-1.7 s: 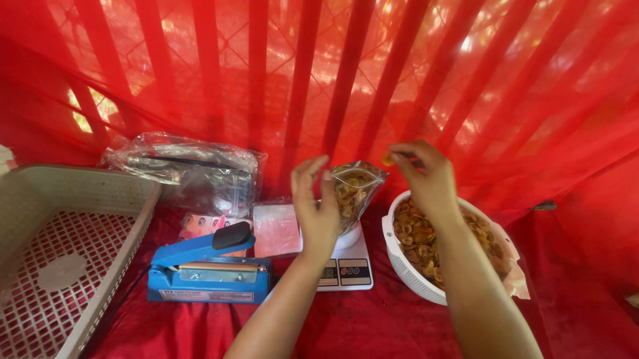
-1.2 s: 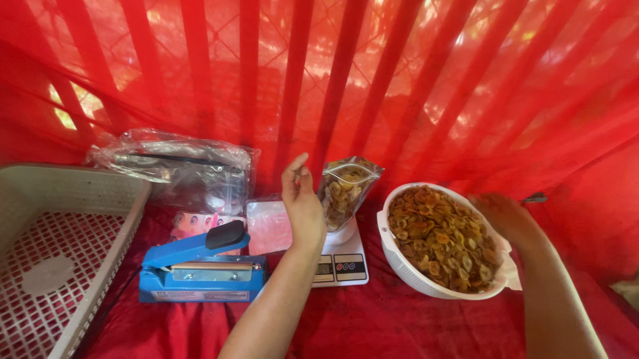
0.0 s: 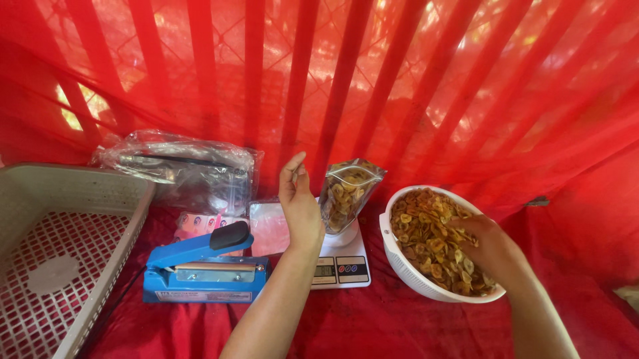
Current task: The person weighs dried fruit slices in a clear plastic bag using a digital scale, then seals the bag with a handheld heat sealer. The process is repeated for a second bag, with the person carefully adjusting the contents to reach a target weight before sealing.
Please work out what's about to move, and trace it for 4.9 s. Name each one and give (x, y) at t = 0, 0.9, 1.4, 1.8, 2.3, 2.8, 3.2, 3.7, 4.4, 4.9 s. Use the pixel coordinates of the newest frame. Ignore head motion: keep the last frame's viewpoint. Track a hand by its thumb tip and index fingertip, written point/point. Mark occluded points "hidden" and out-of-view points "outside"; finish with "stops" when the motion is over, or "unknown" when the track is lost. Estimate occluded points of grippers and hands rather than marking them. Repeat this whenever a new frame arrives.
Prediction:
dried fruit slice: hidden hidden hidden hidden hidden (459, 230) (428, 168) hidden hidden hidden
dried fruit slice: hidden hidden hidden hidden hidden hidden hidden hidden (462, 248) (365, 158)
left hand: (302, 169)/(303, 156) (315, 174)/(317, 160) (310, 171)/(314, 157) (309, 170)/(313, 155) (305, 168)/(308, 154) (296, 167)/(299, 154) (306, 171)/(309, 156) stops
right hand: (458, 244)/(449, 222) (431, 186)/(427, 175) (437, 194)/(441, 182) (446, 238)/(448, 216) (474, 219)/(472, 209) (468, 233)/(465, 226) (436, 171)/(435, 162) (434, 190)/(435, 181) (459, 247)/(464, 241) (378, 157)/(378, 150)

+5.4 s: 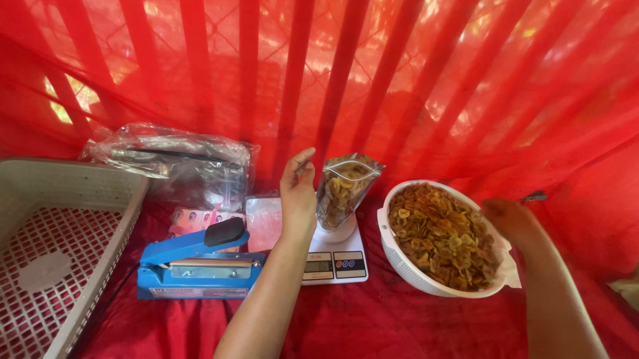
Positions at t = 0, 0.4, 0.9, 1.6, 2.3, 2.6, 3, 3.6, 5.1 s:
dried fruit slice: hidden hidden hidden hidden (456, 197) (388, 153) hidden hidden hidden
right hand: (485, 215)/(486, 214) (480, 223)/(477, 212) (419, 156)/(418, 145) (465, 218)/(462, 208) (467, 196)/(461, 197) (400, 151)/(396, 145) (411, 172)/(412, 163) (457, 222)/(455, 211) (460, 220)/(456, 208)

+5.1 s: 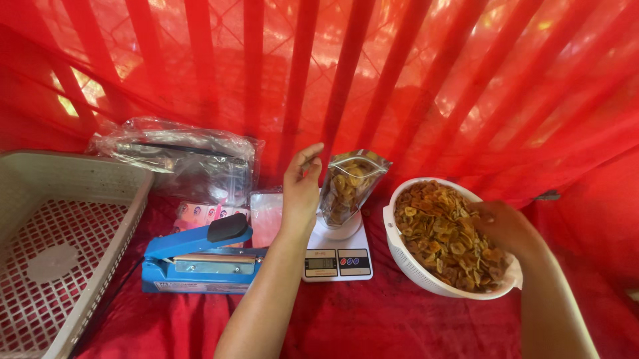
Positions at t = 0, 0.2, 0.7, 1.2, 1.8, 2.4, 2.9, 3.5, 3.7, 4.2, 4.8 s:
dried fruit slice: hidden hidden hidden hidden hidden hidden hidden hidden (494, 241) (367, 160) hidden
right hand: (472, 220)/(468, 208) (473, 225)/(468, 217) (467, 244)/(469, 233) (466, 178)/(468, 166) (475, 210)/(476, 201) (475, 220)/(469, 214) (459, 206)/(455, 193) (483, 263)/(487, 259) (496, 239)/(490, 225) (377, 152)/(369, 139) (437, 257)/(445, 214)

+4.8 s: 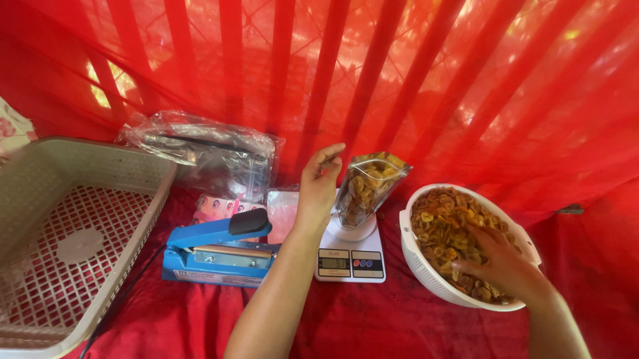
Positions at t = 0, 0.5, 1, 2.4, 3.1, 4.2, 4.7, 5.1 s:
clear zip pouch of dried fruit slices: (367, 188) (367, 188) (367, 188) (367, 188) (372, 187) (361, 191) (355, 199) (357, 200)
left hand: (340, 159)/(344, 146) (338, 157)/(341, 144) (348, 162)/(350, 149) (352, 161)/(351, 147) (385, 192)/(357, 140) (367, 190)/(360, 149) (362, 198)/(356, 184) (363, 187)/(356, 180)
right hand: (451, 262)/(462, 221) (491, 229)/(487, 220) (439, 170)/(436, 158) (513, 189)/(523, 186) (407, 185)/(410, 160) (380, 183)/(379, 170) (375, 188)/(371, 178) (375, 187)/(372, 178)

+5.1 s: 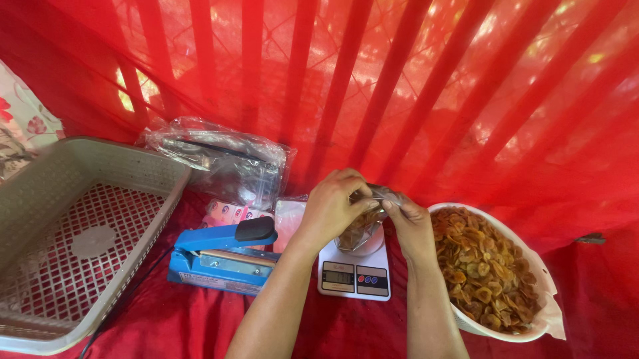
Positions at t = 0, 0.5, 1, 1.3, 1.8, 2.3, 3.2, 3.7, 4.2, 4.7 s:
clear zip pouch of dried fruit slices: (365, 216) (370, 221) (372, 228) (375, 232) (382, 228) (379, 232) (384, 234) (378, 231) (390, 233) (381, 227)
left hand: (372, 203)/(366, 196) (378, 206)/(373, 200) (381, 206)/(377, 199) (385, 205)/(377, 199) (380, 210)/(379, 202) (386, 211)/(384, 206) (388, 205)/(385, 180) (385, 204)/(385, 179) (387, 200)/(383, 168) (395, 202)/(378, 163)
right hand: (385, 204)/(382, 195) (390, 204)/(384, 198) (401, 205)/(398, 198) (402, 204)/(397, 197) (395, 205)/(394, 198) (394, 213)/(393, 204) (404, 210)/(404, 201) (397, 208)/(397, 200) (418, 206)/(417, 201) (402, 206)/(404, 199)

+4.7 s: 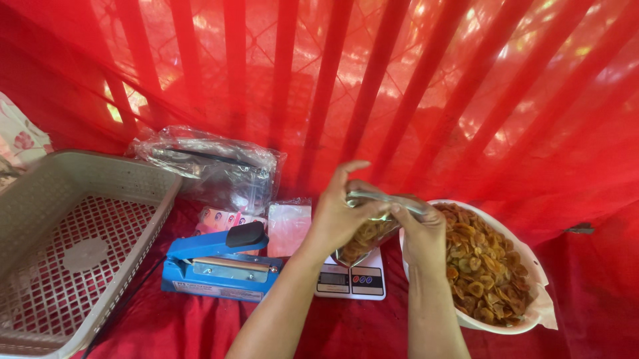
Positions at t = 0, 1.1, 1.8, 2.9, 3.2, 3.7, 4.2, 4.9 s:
clear zip pouch of dried fruit slices: (371, 228) (379, 227) (371, 228) (379, 239) (381, 242) (385, 233) (352, 271) (217, 326)
blue heat sealer with black grip: (220, 266) (220, 266) (220, 266) (220, 266) (220, 266) (220, 266) (220, 266) (204, 265)
left hand: (385, 203)/(367, 165) (383, 197)/(376, 188) (376, 192)/(377, 192) (386, 205)/(389, 203) (391, 209)/(390, 207) (374, 188)/(379, 183) (357, 252)/(364, 237) (216, 293)/(237, 291)
right hand: (393, 207)/(395, 200) (413, 203)/(406, 198) (408, 202)/(406, 198) (409, 209)/(406, 201) (404, 210)/(400, 204) (425, 200)/(418, 198) (406, 205)/(395, 198) (244, 252)/(225, 235)

